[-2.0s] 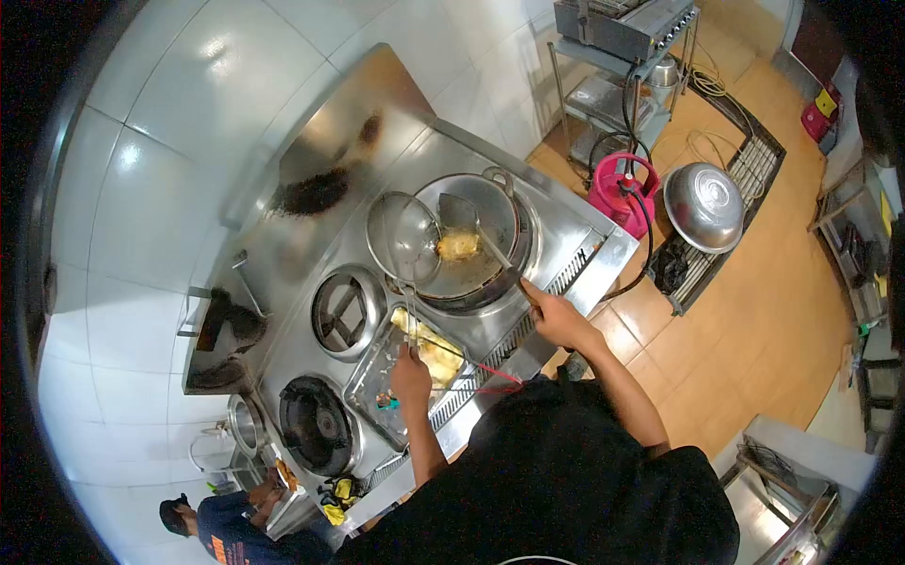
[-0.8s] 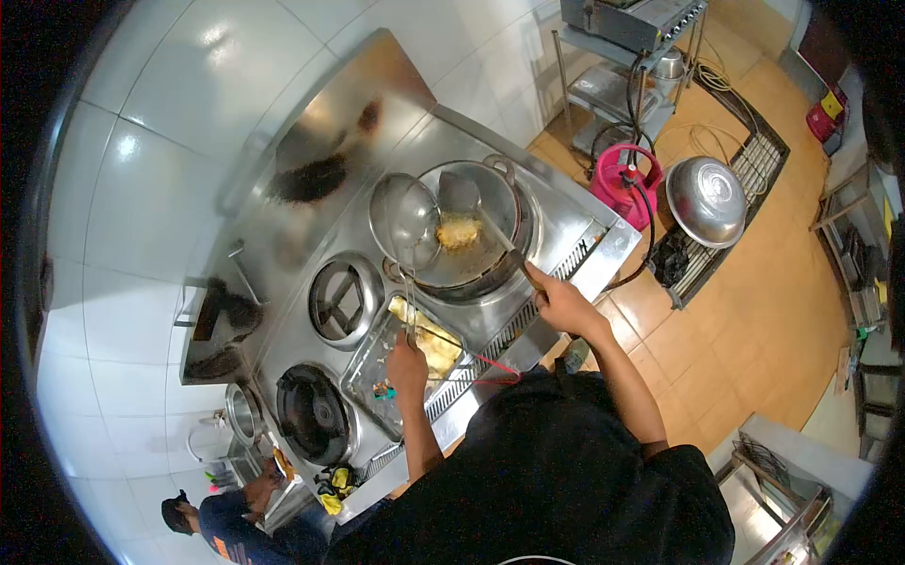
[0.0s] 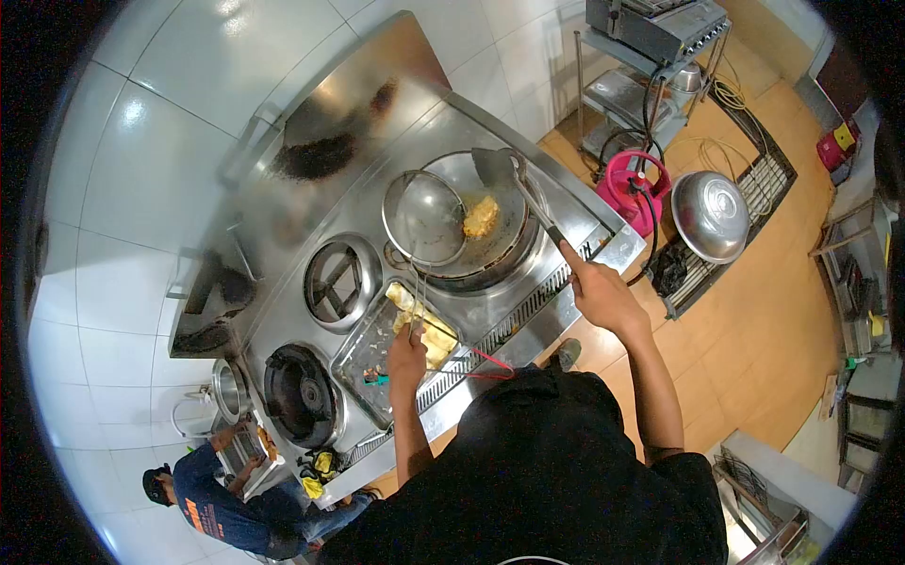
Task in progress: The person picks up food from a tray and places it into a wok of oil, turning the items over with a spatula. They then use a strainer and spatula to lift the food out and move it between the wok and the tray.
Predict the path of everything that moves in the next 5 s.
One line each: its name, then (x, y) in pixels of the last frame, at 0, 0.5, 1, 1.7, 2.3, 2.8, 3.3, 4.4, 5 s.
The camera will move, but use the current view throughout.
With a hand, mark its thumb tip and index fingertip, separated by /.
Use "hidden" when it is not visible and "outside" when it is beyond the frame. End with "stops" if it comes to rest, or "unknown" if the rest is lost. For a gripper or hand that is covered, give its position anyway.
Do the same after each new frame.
round wire mesh strainer: (424, 219) (419, 216) (418, 210) (413, 212) (409, 199) (420, 197) (419, 197) (405, 190) (412, 185)
long metal spatula with wooden handle: (537, 212) (530, 204) (535, 167) (508, 178) (497, 188) (492, 205) (509, 202) (511, 170) (485, 214)
golden battered food piece: (481, 218) (481, 218) (481, 218) (466, 223) (463, 212) (470, 207) (470, 202) (447, 205) (453, 208)
left hand: (418, 330)/(415, 326) (409, 326)/(404, 322) (403, 321)/(400, 320) (403, 330)/(396, 323) (402, 314)/(395, 310) (409, 313)/(401, 306) (407, 311)/(398, 307) (400, 308)/(395, 311) (396, 299)/(394, 298)
right hand: (582, 286)/(569, 242) (584, 238)/(570, 219) (525, 149)/(518, 151) (499, 135)/(491, 133) (421, 137)/(409, 126) (481, 179)/(465, 173) (542, 182)/(537, 172) (546, 149)/(539, 136) (515, 192)/(518, 183)

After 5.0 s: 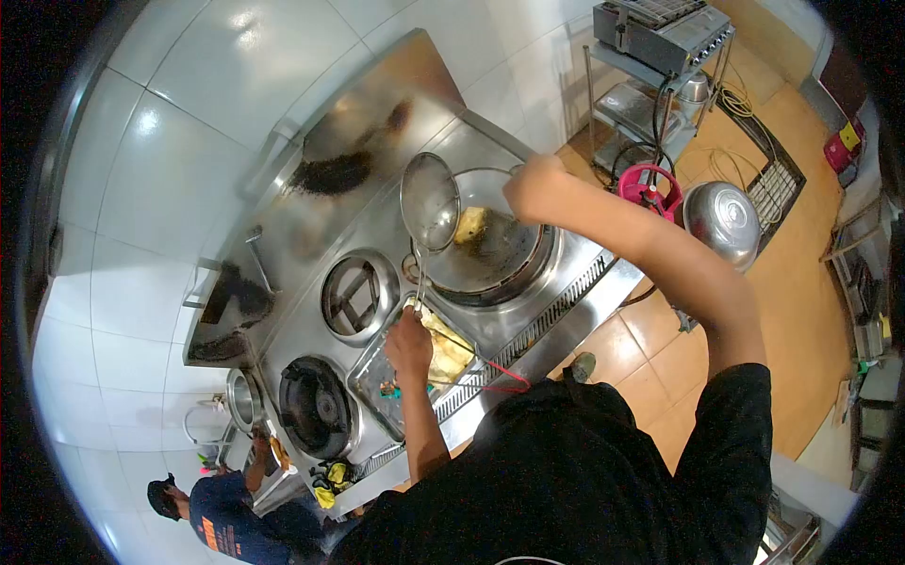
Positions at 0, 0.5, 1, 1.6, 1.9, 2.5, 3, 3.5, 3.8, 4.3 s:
round wire mesh strainer: (430, 202) (435, 207) (428, 206) (430, 211) (423, 213) (383, 213) (387, 214) (390, 215) (412, 203) (430, 206)
long metal spatula with wooden handle: (502, 230) (517, 238) (484, 239) (500, 247) (508, 238) (486, 227) (489, 223) (501, 214) (527, 221) (535, 235)
golden battered food piece: (471, 225) (477, 228) (469, 225) (472, 228) (471, 227) (451, 226) (447, 228) (447, 226) (453, 226) (467, 228)
left hand: (414, 312)/(412, 312) (418, 317)/(415, 317) (412, 320)/(410, 321) (412, 320)/(405, 319) (410, 321)/(403, 324) (389, 325)/(386, 328) (391, 330)/(386, 324) (391, 330)/(388, 331) (413, 317)/(406, 318) (422, 322)/(417, 320)
right hand: (531, 209)/(533, 200) (544, 214)/(542, 209) (531, 244)/(529, 241) (527, 240)/(526, 235) (530, 226)/(530, 223) (512, 211)/(508, 201) (511, 205)/(512, 199) (526, 196)/(524, 189) (551, 208)/(554, 202) (563, 228)/(562, 222)

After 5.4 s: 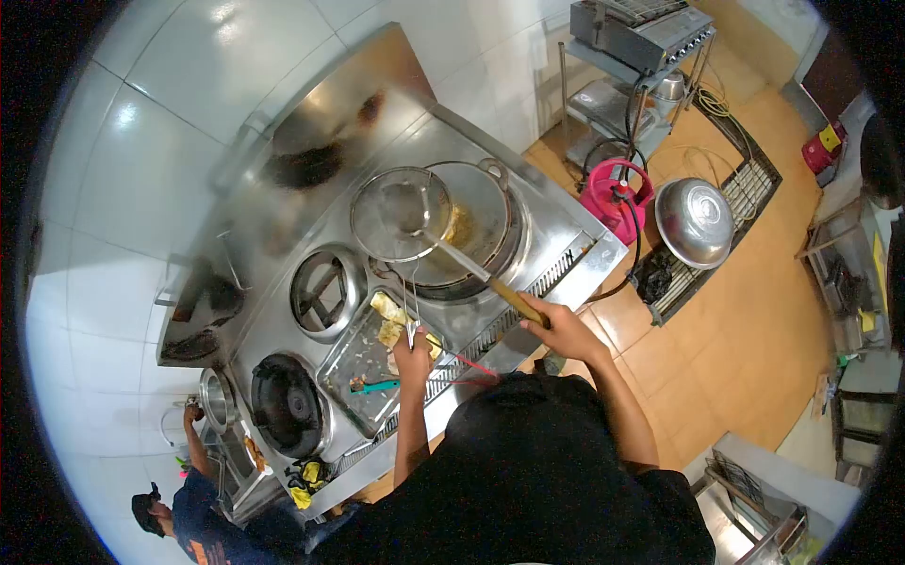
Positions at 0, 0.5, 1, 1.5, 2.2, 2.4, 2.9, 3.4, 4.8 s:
round wire mesh strainer: (402, 215) (421, 212) (410, 211) (384, 221) (406, 209) (409, 209) (400, 205) (408, 209) (400, 216)
long metal spatula with wooden handle: (470, 266) (445, 290) (435, 278) (425, 271) (443, 280) (447, 278) (437, 274) (448, 275) (453, 284)
right hand: (525, 321)/(521, 290) (502, 349)/(498, 325) (480, 355)/(484, 334) (453, 353)/(451, 333) (470, 369)/(476, 354) (470, 357)/(476, 335) (463, 359)/(453, 352) (474, 342)/(478, 342) (476, 346)/(481, 355)

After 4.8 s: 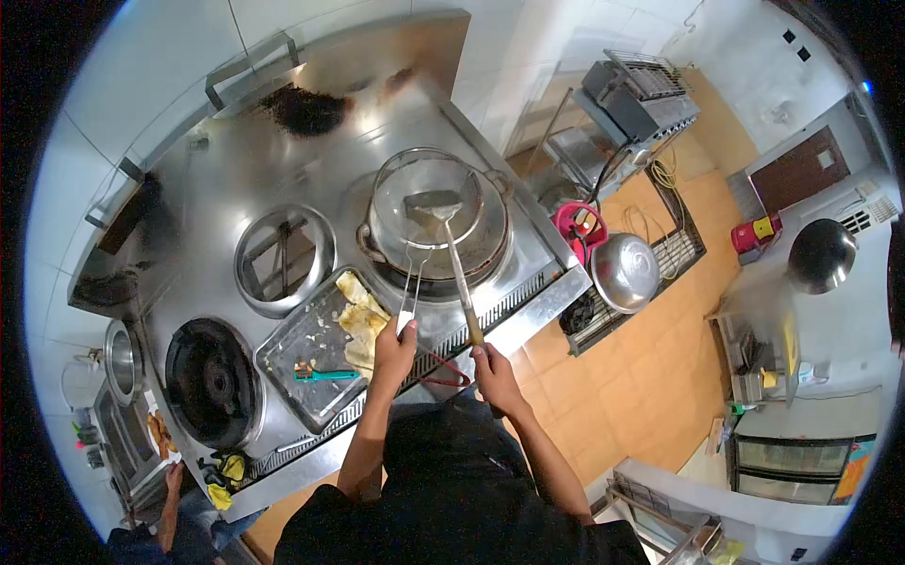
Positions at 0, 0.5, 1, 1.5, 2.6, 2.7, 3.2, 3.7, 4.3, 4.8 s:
round wire mesh strainer: (426, 198) (414, 195) (415, 195) (420, 191) (436, 207) (435, 208) (439, 199) (388, 197) (398, 212) (414, 226)
long metal spatula with wooden handle: (461, 280) (467, 277) (463, 271) (489, 261) (455, 283) (453, 284) (474, 274) (482, 283) (472, 288) (489, 285)
left hand: (414, 319)/(411, 319) (401, 321)/(399, 321) (403, 321)/(399, 320) (403, 317)/(399, 318) (418, 328)/(417, 335) (416, 328)/(415, 333) (417, 322)/(411, 324) (385, 316)/(383, 317) (388, 337)/(381, 333) (402, 351)/(397, 343)
right hand: (478, 344)/(475, 353) (489, 344)/(483, 354) (489, 343)/(487, 355) (500, 331)/(492, 344) (472, 347)/(468, 351) (471, 347)/(467, 352) (484, 339)/(478, 347) (486, 348)/(478, 358) (476, 354)/(469, 364) (490, 358)/(481, 366)

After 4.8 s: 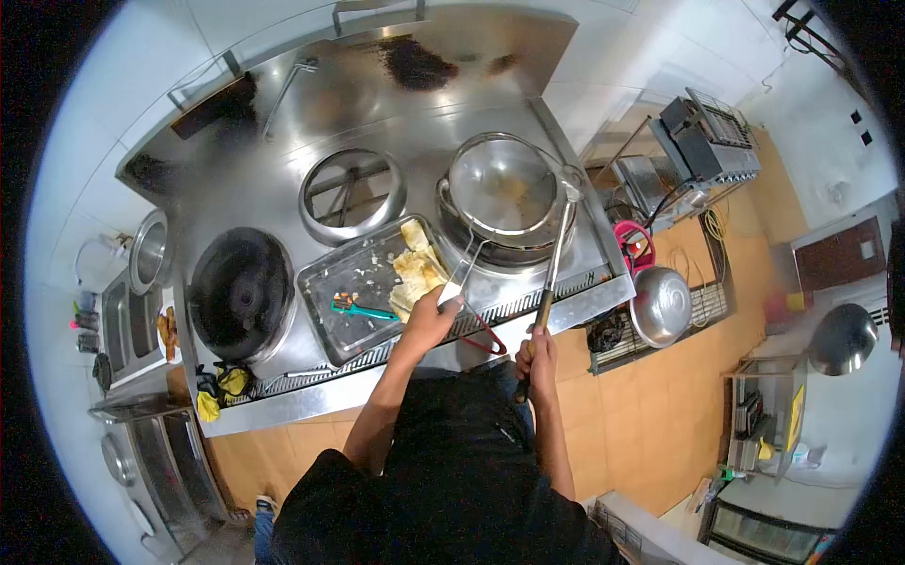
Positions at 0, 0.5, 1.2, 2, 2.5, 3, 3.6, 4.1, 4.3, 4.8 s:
round wire mesh strainer: (502, 184) (525, 185) (524, 152) (473, 167) (474, 160) (526, 157) (512, 144) (490, 147) (476, 148) (480, 141)
long metal spatula with wooden handle: (556, 256) (586, 242) (590, 218) (592, 255) (580, 227) (584, 236) (574, 255) (587, 260) (602, 238) (576, 209)
left hand: (459, 296)/(454, 290) (482, 296)/(474, 288) (484, 266)/(481, 271) (445, 277)/(439, 279) (469, 279)/(463, 283) (505, 260)/(498, 266) (477, 250)/(474, 255) (445, 253)/(450, 251) (435, 255)/(442, 253) (435, 250)/(440, 252)
right hand: (540, 324)/(528, 331) (580, 307)/(563, 313) (581, 282)/(565, 293) (597, 308)/(577, 316) (607, 282)/(602, 276) (598, 310)/(588, 306) (571, 331)/(564, 326) (633, 309)/(634, 295) (651, 262)/(649, 256) (618, 213)/(614, 206)

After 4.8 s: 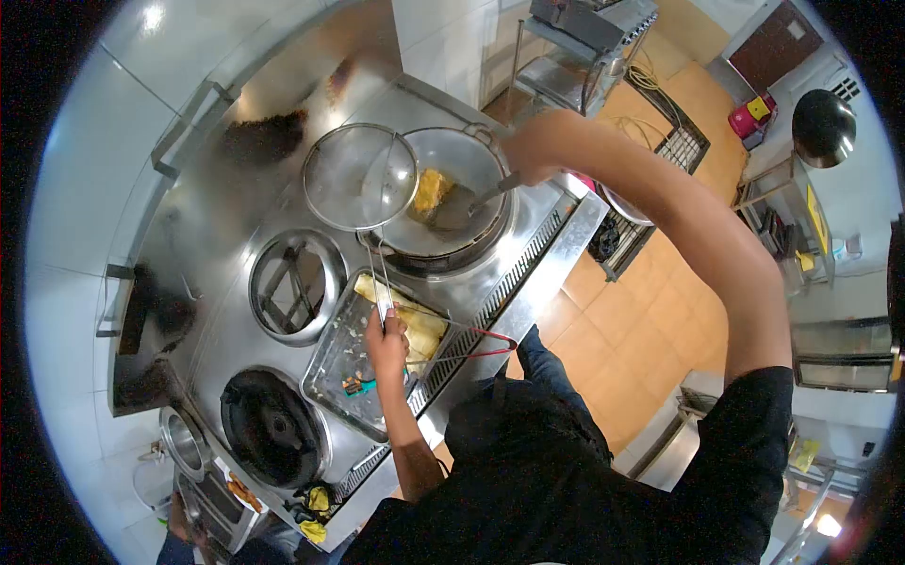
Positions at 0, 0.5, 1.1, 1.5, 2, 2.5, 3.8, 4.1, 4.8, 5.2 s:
round wire mesh strainer: (361, 177) (361, 176) (351, 181) (342, 184) (353, 181) stops
long metal spatula with wooden handle: (493, 192) (487, 210) (484, 209) (484, 213) (474, 214) (483, 212) (481, 211) (470, 202) (500, 212) (478, 231)
golden battered food piece: (430, 194) (425, 181) (415, 168) (418, 172) (423, 158) (433, 169) (429, 158) (426, 167) (419, 188) hidden
left hand: (390, 308)/(397, 304) (392, 305)/(397, 302) (386, 315)/(393, 312) (381, 314)/(388, 312) (388, 315)/(394, 313) (392, 321)/(398, 318) stops
right hand: (540, 170)/(532, 160) (542, 219)/(540, 217) (546, 221)/(532, 216) (534, 231)/(529, 221) (519, 233)/(517, 229) (529, 227)/(529, 220) (541, 237)/(507, 217) (528, 224)/(506, 215) (552, 244)/(535, 231) (519, 253)/(511, 243)

